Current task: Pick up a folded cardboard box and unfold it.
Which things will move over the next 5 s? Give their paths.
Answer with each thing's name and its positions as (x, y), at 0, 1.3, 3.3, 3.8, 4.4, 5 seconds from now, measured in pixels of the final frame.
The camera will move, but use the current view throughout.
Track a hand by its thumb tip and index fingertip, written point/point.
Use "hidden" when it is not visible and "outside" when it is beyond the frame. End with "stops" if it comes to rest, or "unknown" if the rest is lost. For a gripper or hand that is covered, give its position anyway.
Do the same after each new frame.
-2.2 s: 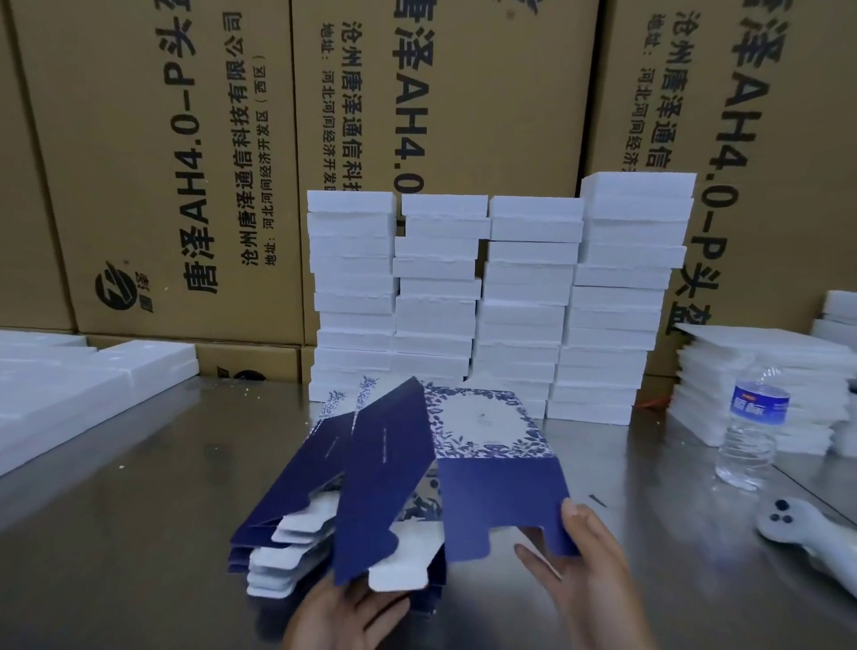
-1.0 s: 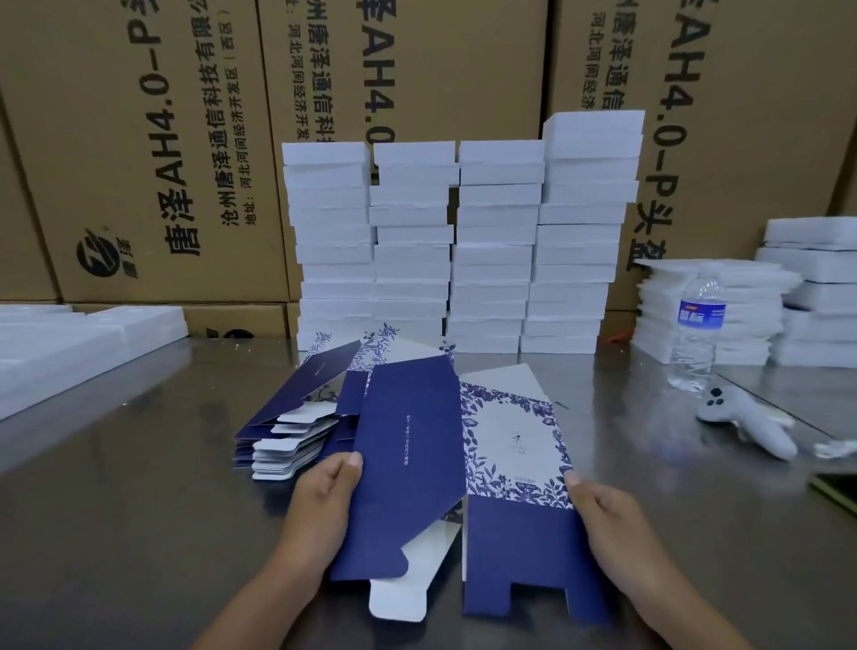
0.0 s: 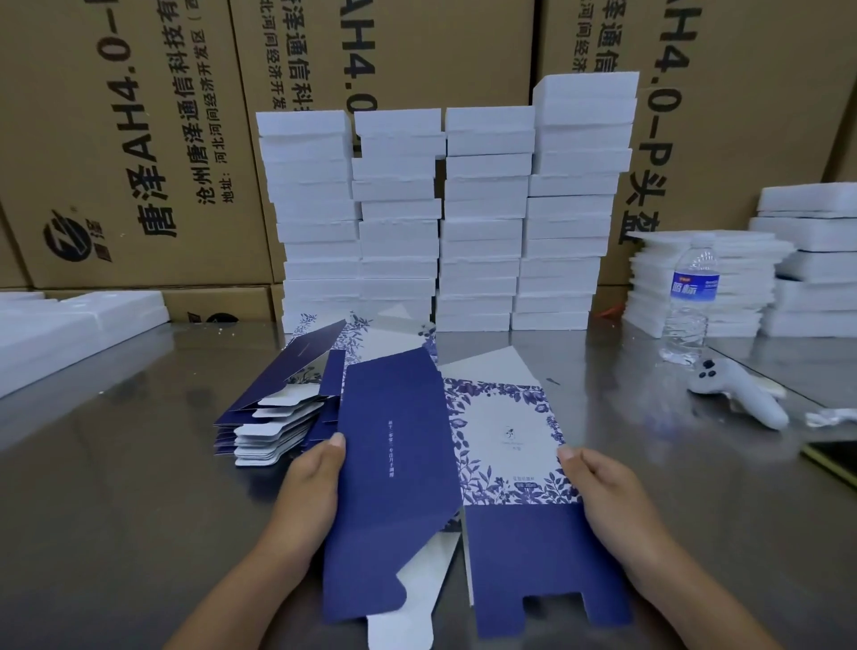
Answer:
navy floral cardboard box: (459, 476) (467, 528) (511, 474) (546, 457) (487, 449) (476, 467)
left hand: (341, 431)/(372, 461) (352, 430)/(383, 457) (442, 505)/(450, 444) (424, 474)/(429, 444) (379, 441)/(407, 457) (356, 433)/(377, 462)
right hand: (558, 446)/(540, 475) (566, 445)/(564, 485) (604, 413)/(562, 425) (636, 435)/(617, 452) (582, 439)/(554, 456) (572, 449)/(568, 492)

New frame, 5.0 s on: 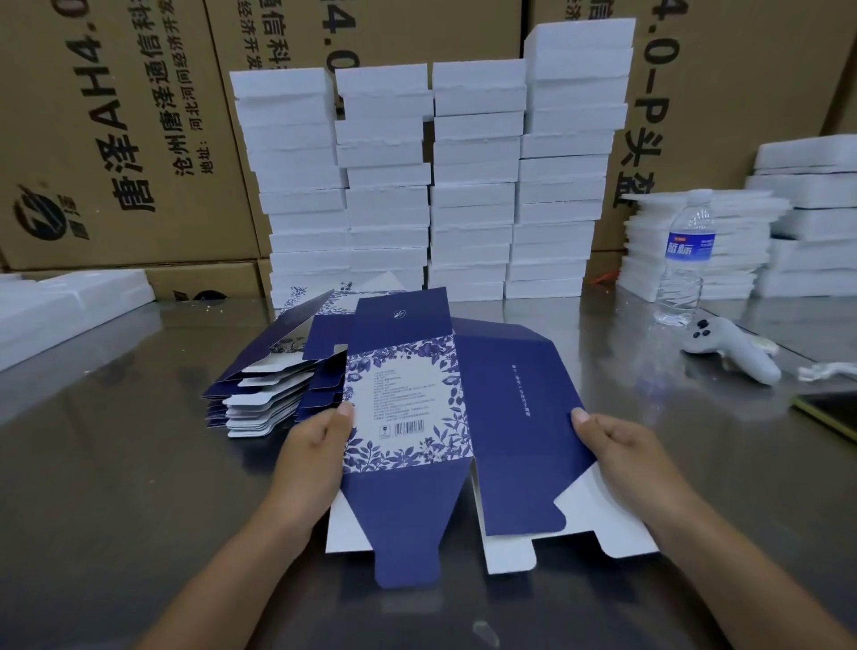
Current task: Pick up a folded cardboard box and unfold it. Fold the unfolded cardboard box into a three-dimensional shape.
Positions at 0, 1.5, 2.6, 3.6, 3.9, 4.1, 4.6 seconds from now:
navy floral cardboard box: (471, 429) (474, 482) (485, 461) (460, 398) (439, 390) (424, 392) (449, 392)
left hand: (348, 399)/(371, 429) (349, 393)/(383, 419) (386, 421)/(395, 436) (408, 474)/(420, 407) (425, 465)/(412, 428) (433, 444)/(393, 419) (400, 417)/(402, 422)
right hand: (568, 408)/(563, 451) (578, 391)/(566, 433) (613, 383)/(589, 420) (512, 457)/(521, 376) (527, 431)/(482, 427) (530, 435)/(517, 473) (514, 431)/(512, 410)

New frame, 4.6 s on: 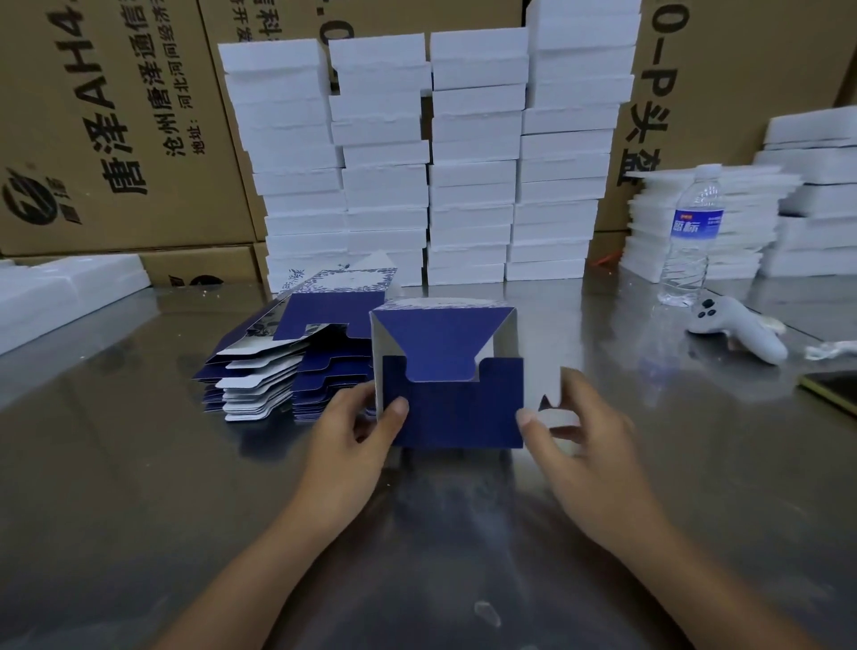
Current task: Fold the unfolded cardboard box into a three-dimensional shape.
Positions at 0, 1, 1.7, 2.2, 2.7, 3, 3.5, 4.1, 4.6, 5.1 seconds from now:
navy floral cardboard box: (449, 373) (458, 344) (460, 336) (456, 333) (448, 341) (479, 342) (470, 369) (454, 376) (474, 377) (458, 374)
left hand: (399, 398)/(401, 404) (450, 403)/(455, 404) (478, 400)/(470, 402) (461, 403)/(439, 389) (422, 390)/(429, 408) (424, 376)/(430, 400) (455, 381)/(398, 306) (408, 351)/(396, 316) (448, 371)/(431, 341) (417, 364)/(414, 341)
right hand: (516, 411)/(514, 390) (509, 383)/(501, 421) (484, 389)/(486, 436) (486, 385)/(494, 427) (508, 375)/(521, 425) (526, 375)/(534, 427) (501, 369)/(536, 337) (510, 361)/(528, 385) (526, 370)/(539, 411) (506, 388)/(537, 421)

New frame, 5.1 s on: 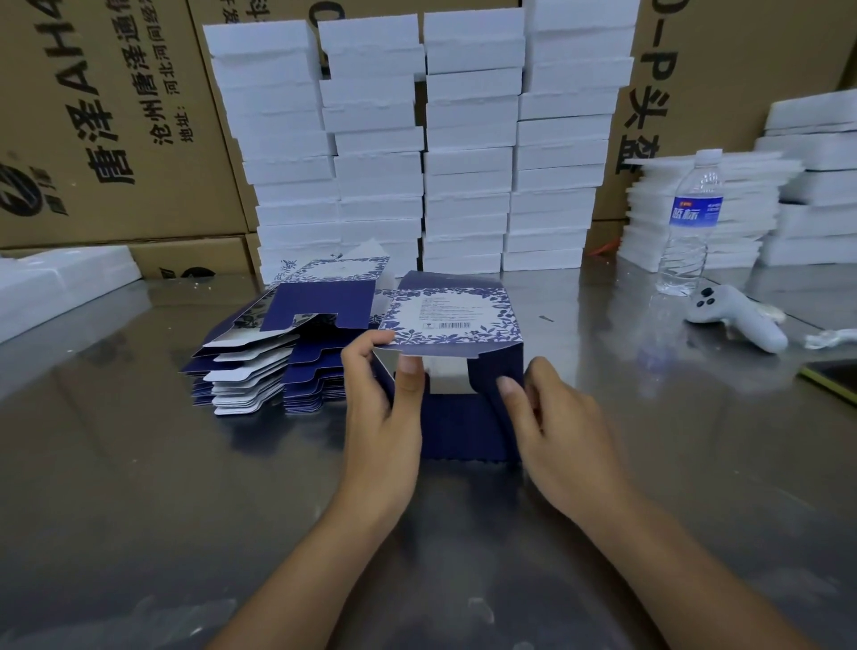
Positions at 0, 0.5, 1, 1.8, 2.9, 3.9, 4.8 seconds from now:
navy floral cardboard box: (451, 365) (450, 364) (446, 363) (426, 355) (455, 362) (483, 377) (484, 379)
left hand: (407, 355)/(405, 331) (423, 347)/(407, 332) (414, 348)/(402, 328) (340, 321)/(357, 324) (405, 348)/(402, 327) (454, 386)/(413, 394) (418, 362)/(398, 409)
right hand: (501, 379)/(533, 413) (496, 396)/(516, 419) (491, 408)/(528, 433) (489, 397)/(524, 430) (525, 357)/(543, 321) (555, 355)/(529, 334) (557, 351)/(530, 336)

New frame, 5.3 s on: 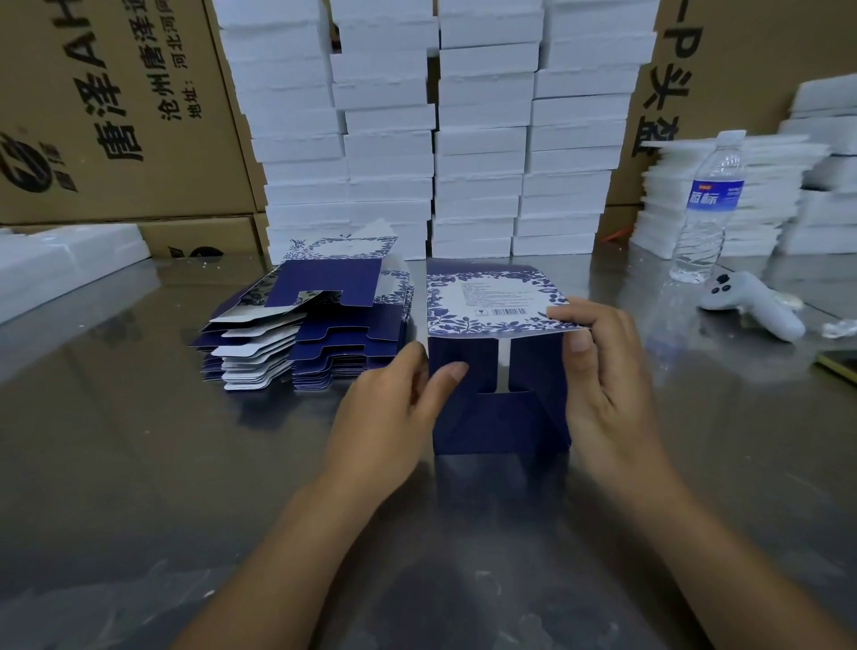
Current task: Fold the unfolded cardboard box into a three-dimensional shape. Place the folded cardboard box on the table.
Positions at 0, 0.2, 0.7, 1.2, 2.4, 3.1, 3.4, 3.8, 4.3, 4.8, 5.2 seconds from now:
navy floral cardboard box: (498, 354) (498, 353) (500, 353) (500, 354) (501, 352) (493, 350) (491, 350) (490, 366) (491, 378) stops
left hand: (464, 369)/(419, 393) (458, 365)/(414, 404) (471, 378)/(431, 409) (470, 390)/(429, 420) (466, 420)/(430, 436) (419, 380)/(419, 344) (437, 334)/(420, 277) (459, 344)/(442, 304) (464, 349)/(458, 336) (486, 356)/(482, 345) (476, 352)/(478, 345)
right hand: (590, 327)/(546, 311) (587, 327)/(546, 310) (590, 325)/(551, 307) (592, 326)/(552, 306) (588, 323)/(551, 306) (586, 320)/(547, 305) (525, 345)/(541, 304) (523, 341)/(537, 303) (496, 363)/(513, 336) (493, 358)/(502, 341) (494, 352)/(502, 341)

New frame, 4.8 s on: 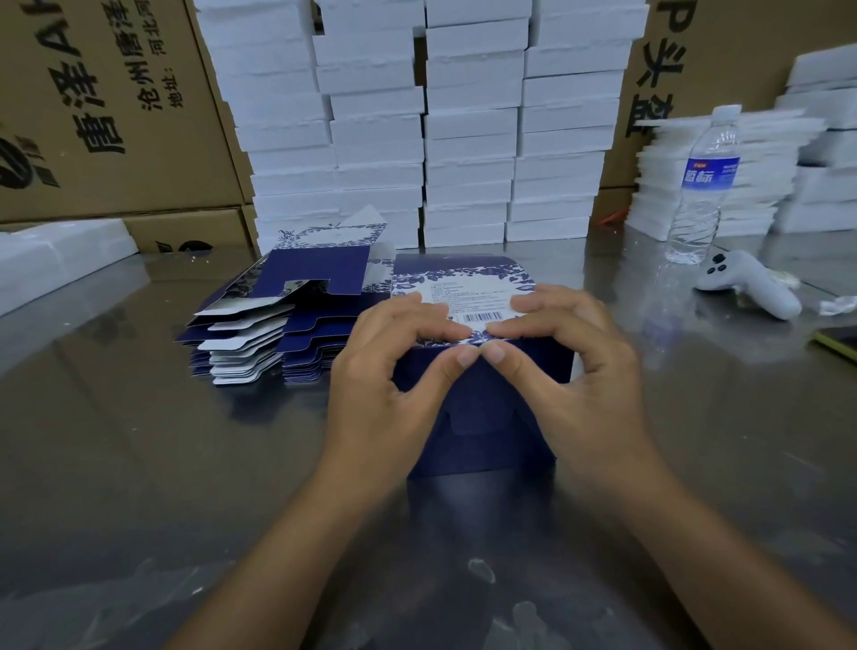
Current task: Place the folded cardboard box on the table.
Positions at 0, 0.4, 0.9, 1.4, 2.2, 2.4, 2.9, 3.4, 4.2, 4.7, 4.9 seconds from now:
navy floral cardboard box: (478, 365) (478, 362) (481, 355) (481, 353) (478, 347) (477, 347) (470, 341) (479, 352) (477, 350) (445, 315) (457, 307)
left hand: (475, 341)/(470, 330) (465, 338)/(467, 329) (438, 329)/(446, 327) (426, 330)/(443, 311) (405, 313)/(437, 296) (404, 311)/(437, 301) (459, 367)/(399, 263) (460, 360)/(421, 285) (397, 316)/(392, 260) (331, 309)/(358, 285) (340, 319)/(370, 300)
right hand: (483, 343)/(490, 325) (484, 336)/(491, 324) (501, 326)/(501, 322) (512, 321)/(516, 326) (553, 305)/(514, 307) (557, 300)/(512, 308) (480, 376)/(527, 274) (486, 362)/(537, 295) (570, 299)/(551, 280) (545, 309)/(562, 301) (547, 303)/(534, 290)

